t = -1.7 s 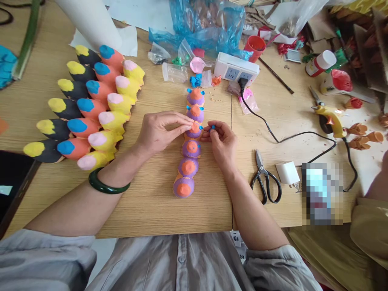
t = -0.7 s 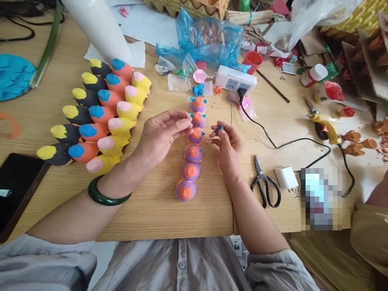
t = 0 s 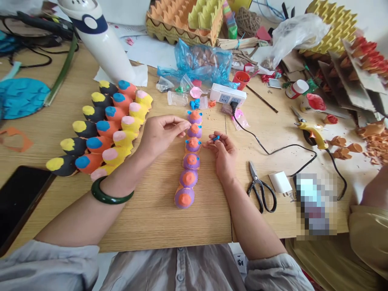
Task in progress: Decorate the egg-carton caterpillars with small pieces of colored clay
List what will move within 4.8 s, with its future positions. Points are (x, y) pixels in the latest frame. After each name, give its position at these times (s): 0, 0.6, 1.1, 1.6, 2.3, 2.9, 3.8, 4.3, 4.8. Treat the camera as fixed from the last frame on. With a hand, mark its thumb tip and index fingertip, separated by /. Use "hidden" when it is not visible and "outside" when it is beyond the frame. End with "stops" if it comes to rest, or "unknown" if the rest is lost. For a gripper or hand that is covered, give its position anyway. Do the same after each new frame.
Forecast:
purple and orange egg-carton caterpillar: (192, 154) (192, 154) (192, 154) (192, 154) (192, 154) (192, 154) (192, 154) (192, 154) (185, 167)
small piece of blue clay: (216, 138) (215, 138) (214, 138) (214, 139) (214, 139) (214, 139) (214, 139) (212, 140) (199, 146)
left hand: (190, 121)/(187, 127) (198, 99)/(198, 103) (214, 107)/(209, 112) (203, 96)/(206, 102) (171, 117)/(171, 124) (210, 107)/(207, 111) (213, 102)/(210, 106) (189, 135)/(191, 131) (180, 156)/(182, 148)
right hand: (214, 139)/(215, 134) (213, 139)/(212, 134) (212, 140)/(212, 135) (211, 140)/(211, 136) (211, 141)/(211, 135) (211, 140)/(211, 135) (211, 139)/(210, 136) (209, 142)/(209, 137) (196, 147)/(194, 143)

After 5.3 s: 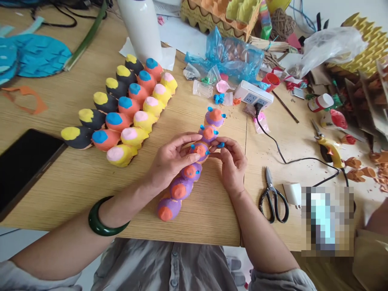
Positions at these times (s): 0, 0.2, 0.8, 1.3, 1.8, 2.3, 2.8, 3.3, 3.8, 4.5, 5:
purple and orange egg-carton caterpillar: (195, 162) (192, 162) (201, 167) (202, 170) (197, 173) (197, 172) (198, 173) (196, 175) (199, 171) (198, 171) (200, 167)
small piece of blue clay: (221, 145) (226, 145) hidden hidden hidden hidden hidden hidden hidden hidden (218, 161)
left hand: (203, 154)/(201, 138) (203, 154)/(199, 136) (204, 160)/(201, 136) (204, 160)/(209, 134) (202, 158)/(205, 139) (205, 158)/(205, 141) (200, 156)/(208, 144) (197, 153)/(204, 150) (204, 158)/(207, 147) (202, 150)/(206, 148) (206, 159)/(208, 138)
right hand: (221, 145)/(217, 140) (230, 140)/(225, 143) (219, 149)/(223, 166) (219, 152)/(221, 168) (213, 155)/(217, 171) (213, 154)/(215, 169) (214, 154)/(216, 168) (211, 155)/(213, 169) (211, 153)/(215, 166) (210, 152)/(215, 164) (214, 150)/(216, 164)

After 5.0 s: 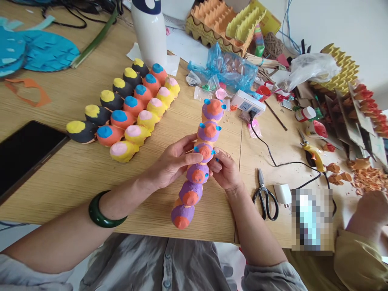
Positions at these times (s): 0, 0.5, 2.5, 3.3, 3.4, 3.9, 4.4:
purple and orange egg-carton caterpillar: (200, 164) (197, 166) (188, 155) (188, 156) (188, 156) (195, 156) (198, 154)
small piece of blue clay: (217, 159) (213, 160) (234, 133) (245, 126) (246, 125) (253, 120) (231, 139)
left hand: (207, 155)/(209, 138) (206, 151)/(206, 140) (191, 132)/(195, 127) (195, 137)/(196, 129) (195, 138)/(196, 130) (205, 143)/(198, 125) (204, 139)/(201, 127)
right hand: (214, 148)/(215, 163) (210, 149)/(212, 164) (239, 112)/(228, 130) (225, 130)/(220, 143) (250, 116)/(243, 127) (252, 110)/(250, 114) (231, 137)/(229, 135)

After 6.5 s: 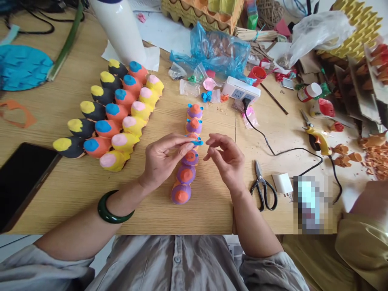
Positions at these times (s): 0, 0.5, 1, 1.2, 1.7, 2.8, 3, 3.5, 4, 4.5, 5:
small piece of blue clay: (197, 143) (215, 139) (221, 137) (221, 140) (215, 142) (215, 149) (215, 149) (215, 149) hidden hidden hidden
left hand: (193, 143)/(197, 142) (188, 139)/(194, 141) (188, 145)/(193, 146) (186, 155)/(192, 152) (186, 152)/(192, 152) (194, 153)/(195, 155) (193, 151)/(195, 155) (189, 162)/(195, 155) (191, 160)/(194, 157) (193, 157)/(195, 157) (194, 156)/(195, 157)
right hand: (209, 147)/(209, 138) (217, 139)/(215, 140) (222, 135)/(224, 138) (222, 138)/(223, 134) (213, 143)/(213, 137) (211, 141)/(211, 145) (211, 141)/(210, 145) (211, 140)/(210, 145) (206, 142)/(207, 145) stops

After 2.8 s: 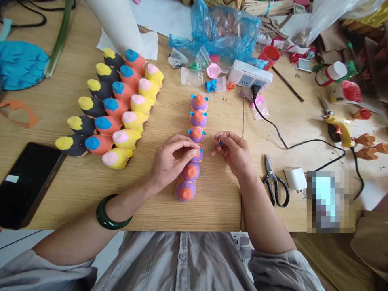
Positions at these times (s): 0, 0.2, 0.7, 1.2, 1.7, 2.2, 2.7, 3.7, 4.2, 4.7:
left hand: (198, 148)/(200, 151) (197, 147)/(199, 151) (193, 158)/(199, 151) (196, 156)/(198, 153) (197, 154)/(200, 153) (199, 152)/(200, 152) (197, 150)/(200, 150) (198, 153)/(199, 145) (198, 149)/(200, 146) (198, 157)/(201, 152)
right hand: (217, 135)/(216, 139) (216, 135)/(216, 140) (216, 134)/(216, 139) (212, 137)/(212, 140) (212, 137)/(211, 140) (212, 137)/(211, 140) (212, 137)/(212, 140) (210, 141)/(209, 140) (212, 138)/(211, 139) (220, 139)/(218, 133)

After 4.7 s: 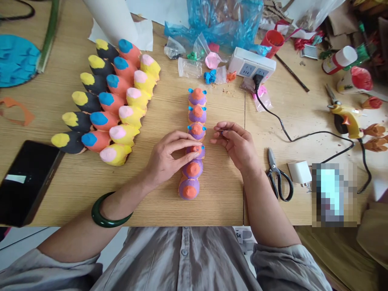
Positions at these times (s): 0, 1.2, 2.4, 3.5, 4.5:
purple and orange egg-carton caterpillar: (195, 141) (195, 142) (197, 134) stops
left hand: (199, 151)/(202, 147) (201, 143)/(200, 147) (195, 139)/(196, 127) (198, 141)/(201, 133) (184, 132)/(191, 130)
right hand: (221, 132)/(219, 127) (219, 130)/(218, 129) (212, 131)/(213, 131) (204, 134)/(205, 138) (228, 120)/(222, 117)

